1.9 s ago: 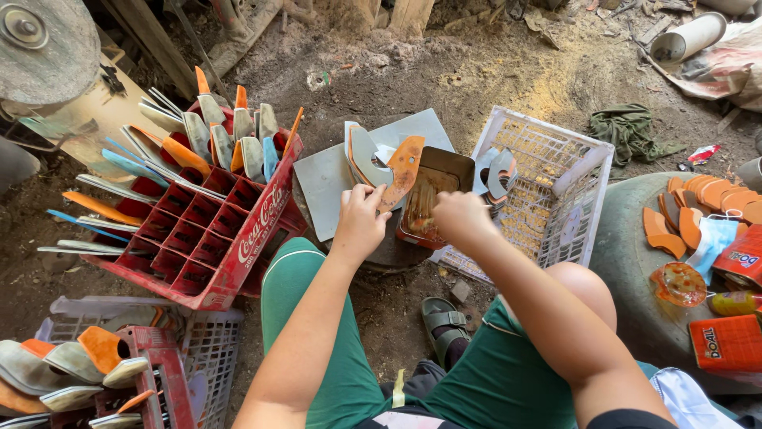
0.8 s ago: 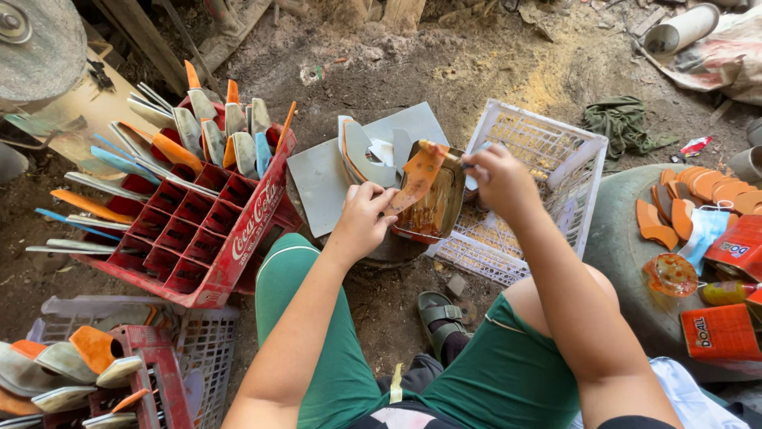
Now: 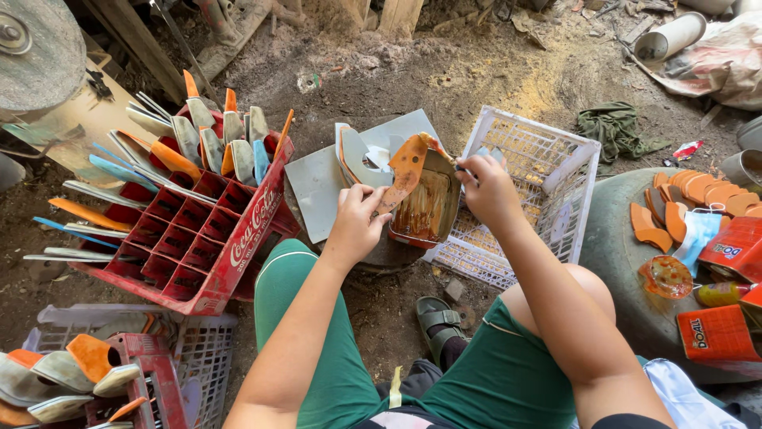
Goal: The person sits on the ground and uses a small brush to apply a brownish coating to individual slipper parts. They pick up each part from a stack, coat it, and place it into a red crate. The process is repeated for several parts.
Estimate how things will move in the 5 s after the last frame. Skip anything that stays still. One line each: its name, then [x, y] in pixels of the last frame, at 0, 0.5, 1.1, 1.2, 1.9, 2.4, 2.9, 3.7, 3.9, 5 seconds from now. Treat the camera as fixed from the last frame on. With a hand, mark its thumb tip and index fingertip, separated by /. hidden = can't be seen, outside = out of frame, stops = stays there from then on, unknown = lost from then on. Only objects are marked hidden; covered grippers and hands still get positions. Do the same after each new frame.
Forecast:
curved orange slipper part: [406, 173] [406, 176] [407, 172] [401, 169] [391, 162] [381, 159] [386, 165] [352, 152] [356, 156] [385, 173]
small glue brush: [450, 160] [440, 174] [450, 161] [427, 189] [421, 187] [405, 190] [421, 175] [470, 135] [414, 168] [443, 202]
left hand: [387, 218]/[386, 188] [387, 220]/[387, 191] [388, 219]/[385, 189] [384, 218]/[382, 188] [383, 210]/[373, 183] [378, 207]/[356, 181] [383, 206]/[369, 184] [347, 180]/[360, 166] [370, 188]/[374, 171] [380, 218]/[366, 187]
right hand: [455, 178]/[458, 169] [460, 184]/[455, 178] [453, 183]/[453, 172] [440, 200]/[438, 190] [442, 197]/[435, 189] [427, 202]/[423, 198] [438, 188]/[436, 181] [462, 164]/[447, 168] [398, 197]/[401, 193] [466, 208]/[462, 203]

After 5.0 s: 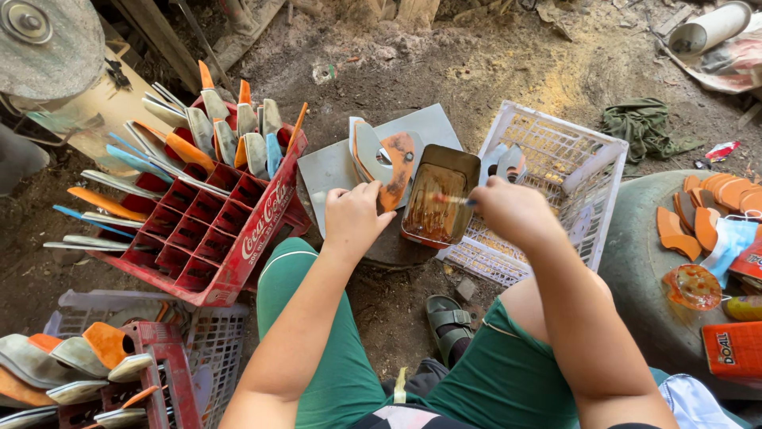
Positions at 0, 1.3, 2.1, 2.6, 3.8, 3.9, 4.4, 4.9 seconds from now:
curved orange slipper part: [400, 169] [418, 165] [429, 166] [430, 181] [415, 170] [423, 177] [434, 186] [427, 179]
small glue brush: [458, 200] [447, 205] [453, 187] [462, 183] [486, 165] [463, 180] [478, 164] [467, 174]
left hand: [393, 215]/[380, 183] [410, 212]/[397, 189] [413, 213]/[404, 185] [404, 221]/[404, 189] [391, 213]/[390, 182] [395, 216]/[398, 185] [400, 224]/[404, 191] [401, 220]/[401, 188]
right hand: [482, 207]/[478, 202] [464, 219]/[463, 207] [473, 203]/[467, 196] [485, 197]/[479, 190] [499, 185]/[498, 175] [491, 191]/[487, 182] [495, 181]/[494, 169] [482, 195]/[481, 184]

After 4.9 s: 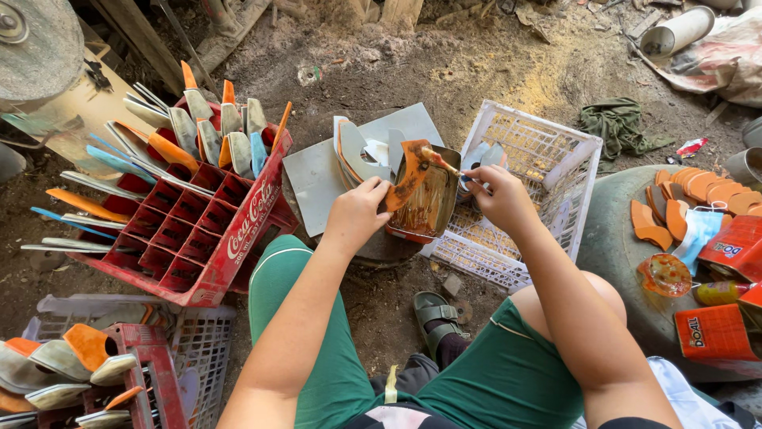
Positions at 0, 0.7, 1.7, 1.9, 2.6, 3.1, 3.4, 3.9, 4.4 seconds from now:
curved orange slipper part: [412, 175] [406, 173] [409, 162] [407, 162] [388, 156] [345, 162] [360, 176] [368, 172] [383, 173]
small glue brush: [451, 169] [442, 180] [440, 175] [435, 180] [443, 181] [458, 163] [415, 219] [449, 176] [438, 182]
left hand: [387, 216]/[386, 184] [389, 214]/[383, 183] [387, 210]/[383, 176] [386, 210]/[384, 178] [376, 199]/[368, 169] [344, 190]/[356, 171] [358, 203]/[375, 181] [350, 190]/[379, 182] [362, 183]/[393, 184]
right hand: [466, 190]/[465, 179] [468, 190]/[463, 181] [459, 189]/[454, 179] [456, 189]/[449, 182] [464, 199]/[456, 190] [471, 177]/[468, 165] [435, 213]/[433, 214] [470, 187]/[470, 177] [450, 200]/[445, 191]

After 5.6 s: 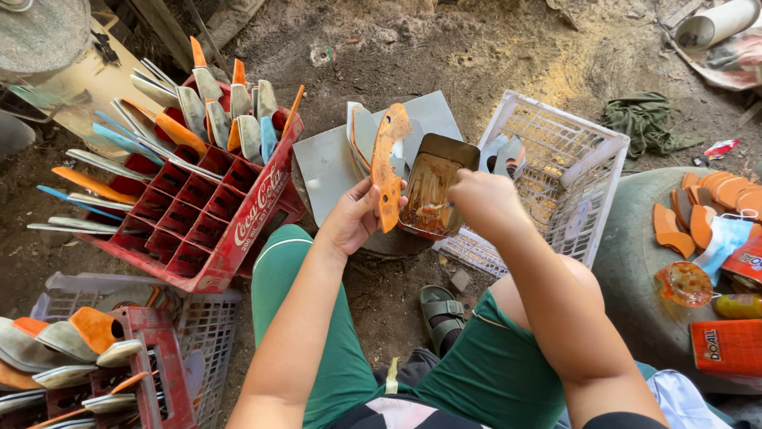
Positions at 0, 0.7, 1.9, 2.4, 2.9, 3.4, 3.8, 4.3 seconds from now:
curved orange slipper part: [383, 164] [389, 167] [397, 166] [400, 167] [395, 167] [404, 169] [379, 160] [392, 169]
small glue brush: [448, 210] [492, 154] [436, 156] [444, 149] [439, 155] [449, 143] [429, 160] [426, 165]
left hand: [373, 187]/[391, 175] [377, 185]/[398, 178] [388, 187]/[407, 178] [388, 190]/[410, 183] [385, 189]/[405, 179] [389, 193]/[410, 183] [365, 182]/[392, 169] [372, 188]/[400, 183]
right hand: [466, 206]/[459, 206] [509, 169]/[512, 158] [445, 180]/[446, 171] [444, 174]/[446, 163] [447, 172]/[450, 162] [454, 165]/[459, 153] [443, 180]/[445, 167] [442, 182]/[439, 170]

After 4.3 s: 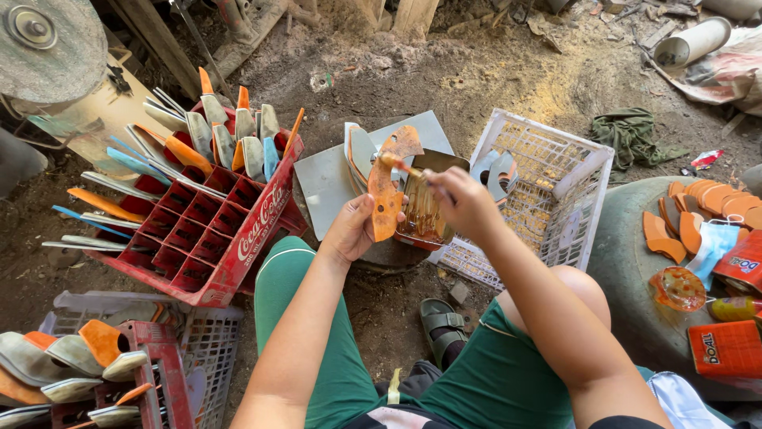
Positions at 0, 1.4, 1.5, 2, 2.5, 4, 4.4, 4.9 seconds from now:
curved orange slipper part: [383, 178] [390, 191] [390, 190] [383, 186] [382, 184] [374, 186] [367, 179] [371, 177]
small glue brush: [416, 173] [467, 163] [477, 154] [438, 166] [451, 159] [461, 164] [432, 212] [458, 179]
left hand: [365, 196]/[392, 191] [371, 206]/[397, 209] [371, 202]/[395, 204] [364, 202]/[393, 199] [362, 202]/[391, 198] [349, 201]/[382, 199] [349, 191]/[379, 187] [356, 192]/[383, 186]
right hand: [432, 188]/[429, 177] [472, 174]/[472, 168] [479, 164]/[482, 158] [447, 177]/[447, 176] [460, 174]/[460, 171] [470, 176]/[471, 164] [453, 215]/[451, 211] [467, 192]/[468, 183]

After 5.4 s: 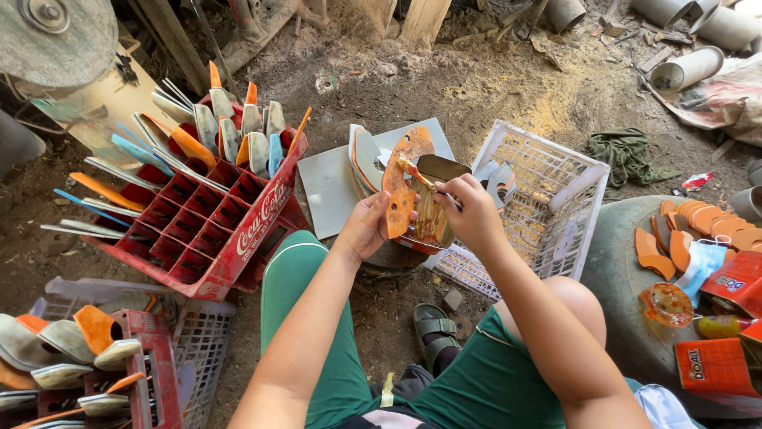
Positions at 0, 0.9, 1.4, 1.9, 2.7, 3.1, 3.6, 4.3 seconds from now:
curved orange slipper part: [396, 176] [382, 169] [373, 178] [382, 177] [343, 165] [343, 190] [365, 178] [388, 176]
small glue brush: [429, 184] [447, 207] [456, 186] [429, 164] [439, 199] [424, 224] [468, 178] [439, 161]
left hand: [383, 193]/[406, 188] [365, 194]/[392, 188] [359, 201]/[385, 192] [369, 198]/[393, 187] [321, 186]/[355, 172] [307, 221]/[356, 198] [341, 201]/[379, 188] [369, 196]/[396, 194]
right hand: [442, 191]/[447, 185] [460, 211]/[460, 209] [463, 199]/[465, 191] [433, 178]/[439, 172] [448, 204]/[449, 194] [437, 228]/[440, 223] [478, 192]/[479, 180] [446, 179]/[450, 172]

